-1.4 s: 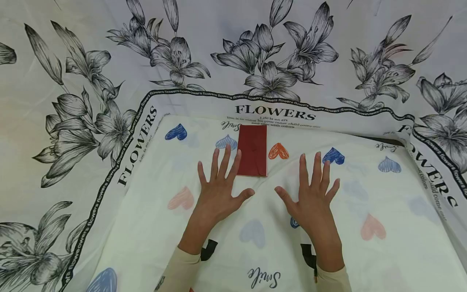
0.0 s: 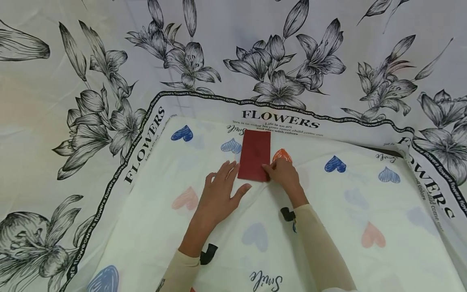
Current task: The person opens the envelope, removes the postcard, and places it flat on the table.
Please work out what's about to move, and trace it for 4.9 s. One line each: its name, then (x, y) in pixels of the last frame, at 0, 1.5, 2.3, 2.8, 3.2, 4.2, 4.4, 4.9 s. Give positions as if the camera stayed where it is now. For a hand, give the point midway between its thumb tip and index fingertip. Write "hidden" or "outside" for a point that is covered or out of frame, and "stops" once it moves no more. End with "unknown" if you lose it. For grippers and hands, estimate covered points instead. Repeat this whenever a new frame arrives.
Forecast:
red envelope: (255, 156) (264, 180) (260, 178) (262, 179) (265, 181) (258, 178) (257, 178) (243, 176)
green postcard with three text lines: hidden hidden hidden hidden hidden (276, 185) (279, 185) (286, 181)
left hand: (239, 175) (253, 177) (247, 174) (247, 175) (251, 177) (243, 175) (241, 174) (227, 172)
right hand: (261, 170) (271, 181) (294, 182) (292, 186) (278, 189) (283, 188) (288, 186) (303, 181)

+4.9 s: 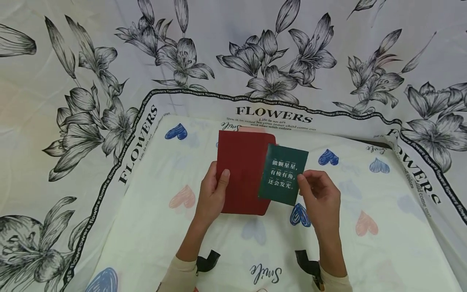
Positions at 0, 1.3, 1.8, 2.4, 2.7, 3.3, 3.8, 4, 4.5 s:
red envelope: (240, 172) (231, 175) (235, 176) (249, 182) (249, 184) (250, 184) (242, 184) (240, 183) (203, 178)
green postcard with three text lines: (283, 174) (294, 167) stops
left hand: (224, 168) (213, 170) (219, 172) (234, 177) (239, 180) (235, 175) (232, 179) (229, 179) (195, 172)
right hand: (299, 174) (304, 165) (285, 163) (265, 183) (266, 183) (265, 185) (254, 186) (251, 186) (263, 187)

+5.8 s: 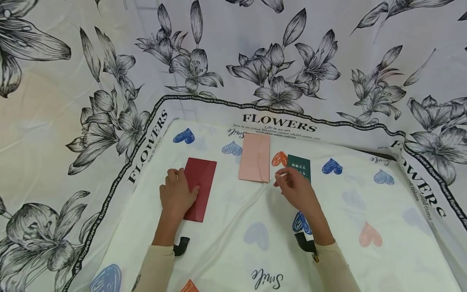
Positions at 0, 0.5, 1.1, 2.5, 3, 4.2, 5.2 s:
pink envelope: (255, 157) (254, 157) (259, 157) (259, 183) (266, 186) (265, 185) (269, 187)
left hand: (183, 179) (206, 181) (219, 185) (243, 176) (249, 178) (245, 176) (251, 180)
right hand: (271, 175) (263, 166) (267, 168) (267, 194) (272, 191) (293, 187) (280, 193)

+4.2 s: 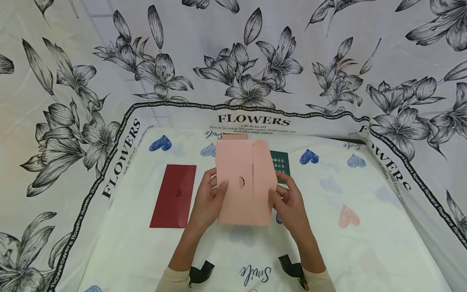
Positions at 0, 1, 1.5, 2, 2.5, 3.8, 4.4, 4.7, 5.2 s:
pink envelope: (239, 182) (242, 183) (241, 184) (238, 184) (232, 183) (220, 185) (221, 186) stops
green postcard with four text lines: hidden (258, 195) (261, 191) (262, 187) (285, 179) (309, 169) (306, 170) stops
left hand: (220, 175) (226, 178) (225, 179) (220, 179) (212, 178) (201, 178) (203, 178) stops
right hand: (268, 181) (255, 188) (265, 184) (277, 179) (303, 169) (321, 161) (317, 165) (316, 167) (308, 163)

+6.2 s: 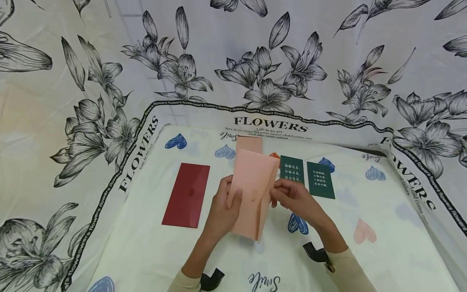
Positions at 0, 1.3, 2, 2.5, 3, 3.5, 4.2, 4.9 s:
pink envelope: (252, 195) (254, 195) (247, 195) (246, 195) (206, 189) (183, 192) stops
left hand: (235, 185) (239, 187) (234, 188) (233, 189) (194, 178) (171, 181) (175, 183) (175, 183)
right hand: (265, 194) (265, 193) (253, 193) (248, 194) (250, 195) (254, 196) (254, 196) (260, 175)

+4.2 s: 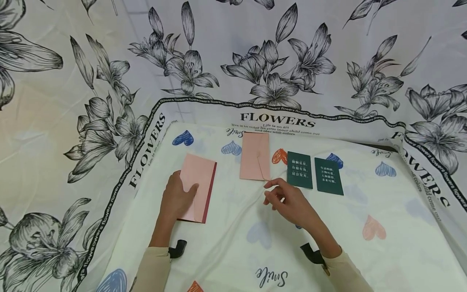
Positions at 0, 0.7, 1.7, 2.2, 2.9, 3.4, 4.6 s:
pink envelope: (255, 156) (255, 156) (256, 155) (261, 153) (255, 177) (253, 186) (258, 188)
left hand: (182, 179) (183, 180) (219, 189) (226, 185) (238, 176) (237, 176) (245, 181)
right hand: (261, 192) (266, 172) (264, 168) (267, 164) (262, 193) (259, 202) (276, 196)

